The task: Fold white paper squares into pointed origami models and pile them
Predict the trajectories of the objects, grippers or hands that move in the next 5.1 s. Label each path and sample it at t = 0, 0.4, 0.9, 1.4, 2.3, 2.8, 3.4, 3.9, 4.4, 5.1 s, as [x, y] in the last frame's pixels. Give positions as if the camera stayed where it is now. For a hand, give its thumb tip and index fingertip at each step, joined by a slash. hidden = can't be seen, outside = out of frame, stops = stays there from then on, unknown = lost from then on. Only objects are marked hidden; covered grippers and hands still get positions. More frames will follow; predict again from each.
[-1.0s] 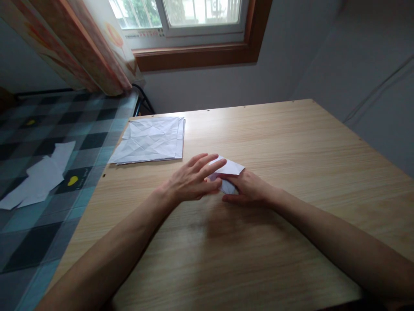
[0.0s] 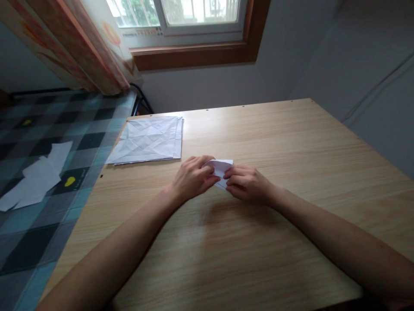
white folded origami paper: [222, 171] [223, 168] [220, 167] [217, 171] [216, 166] [224, 162] [229, 163] [228, 164] [226, 167] [223, 178]
left hand: [219, 177]/[211, 176] [217, 173]/[219, 162] [209, 166]/[211, 162] [202, 170]/[208, 162] [202, 160]/[202, 157] [223, 186]/[224, 177] [215, 181]/[220, 182] [214, 182]/[224, 181] [223, 186]/[225, 177] [211, 167]/[214, 168]
right hand: [227, 187]/[229, 189] [227, 188]/[222, 184] [227, 188]/[221, 186] [226, 187]/[219, 182] [224, 187]/[217, 177] [223, 183]/[224, 172] [242, 173]/[241, 177] [236, 164]/[233, 154] [234, 167]/[232, 145] [230, 166]/[227, 168]

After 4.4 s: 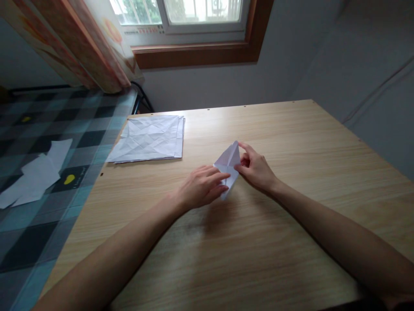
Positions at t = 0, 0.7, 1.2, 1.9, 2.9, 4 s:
white folded origami paper: [228, 167] [226, 178] [226, 179] [224, 178] [225, 176] [223, 179]
left hand: [226, 186]/[227, 177] [213, 167]/[217, 168] [223, 180]/[216, 179] [222, 181]/[214, 181] [224, 205]/[216, 177] [219, 198]/[218, 176]
right hand: [237, 166]/[235, 144] [233, 165]/[230, 167] [230, 176]/[224, 169] [217, 219]/[220, 178] [220, 218]/[228, 211] [233, 184]/[230, 186]

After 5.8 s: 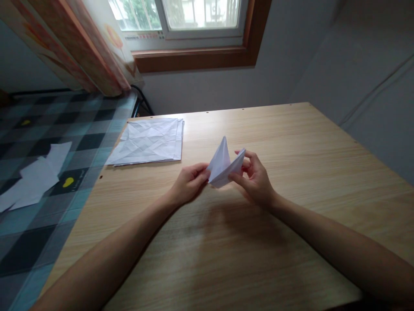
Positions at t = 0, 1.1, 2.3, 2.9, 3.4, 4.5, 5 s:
white folded origami paper: [224, 168] [224, 170] [220, 169] [220, 170] [220, 176] [222, 177] [220, 173]
left hand: [212, 173]/[217, 173] [215, 179]/[221, 170] [218, 182]/[214, 169] [208, 174]/[207, 174] [205, 177]/[210, 179] [216, 184]/[213, 167] [213, 179]/[214, 164]
right hand: [229, 176]/[235, 156] [231, 172]/[224, 164] [230, 173]/[228, 167] [233, 171]/[232, 172] [236, 175]/[230, 179] [232, 175]/[228, 164] [233, 171]/[230, 160]

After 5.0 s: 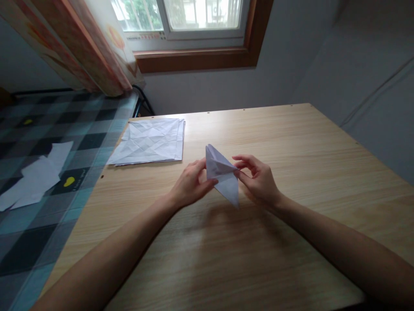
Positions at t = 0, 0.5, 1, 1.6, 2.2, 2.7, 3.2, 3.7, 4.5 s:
white folded origami paper: [223, 173] [223, 185] [223, 182] stops
left hand: [215, 179]/[216, 164] [213, 174]/[215, 175] [211, 177]/[214, 178] [212, 183]/[216, 179] [214, 177]/[213, 179] [213, 176]/[211, 175] [215, 179]/[219, 175] stops
right hand: [235, 171]/[232, 160] [242, 170]/[234, 175] [234, 175]/[232, 182] [237, 186]/[229, 182] [234, 176]/[231, 180] [231, 171]/[227, 162] [220, 186]/[219, 161] [216, 195]/[216, 158] [236, 191]/[226, 175]

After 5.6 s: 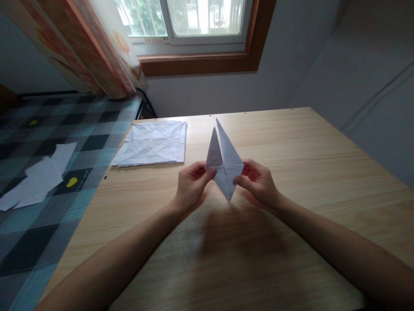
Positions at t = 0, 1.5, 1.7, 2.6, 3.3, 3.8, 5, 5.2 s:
white folded origami paper: [225, 166] [221, 173] [222, 174] [223, 175] [226, 175] [225, 174] [222, 177] [220, 180]
left hand: [217, 170]/[216, 170] [219, 185]/[221, 178] [220, 187]/[220, 182] [218, 184]/[221, 182] [222, 187]/[219, 183] [220, 187]/[223, 181] [219, 187]/[221, 178] [219, 184]/[219, 175]
right hand: [233, 180]/[232, 168] [225, 187]/[227, 189] [225, 189]/[231, 190] [228, 181]/[226, 183] [237, 185]/[238, 192] [230, 172]/[224, 161] [226, 186]/[226, 184] [223, 192]/[223, 188]

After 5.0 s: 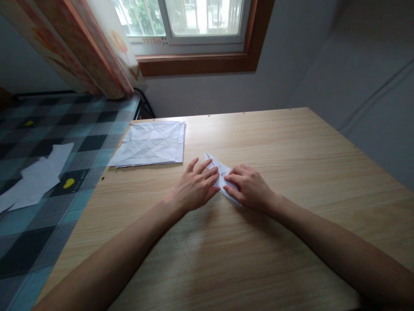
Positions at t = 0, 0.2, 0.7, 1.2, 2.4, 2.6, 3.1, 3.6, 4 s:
white folded origami paper: [221, 177] [219, 181] [218, 180] [218, 180] [220, 176] [219, 173] [232, 161] [217, 176] [224, 177]
left hand: [218, 187]/[220, 179] [217, 185]/[217, 175] [220, 188]/[214, 180] [220, 186]/[214, 180] [218, 181]/[216, 173] [217, 179]/[210, 175] [213, 171]/[207, 158] [215, 178]/[212, 166] [225, 189]/[220, 189]
right hand: [225, 187]/[225, 184] [221, 192]/[222, 189] [224, 186]/[222, 179] [224, 183]/[223, 175] [222, 181]/[224, 170] [222, 178]/[224, 169] [234, 164]/[234, 164] [226, 182]/[222, 182] [226, 189]/[228, 192]

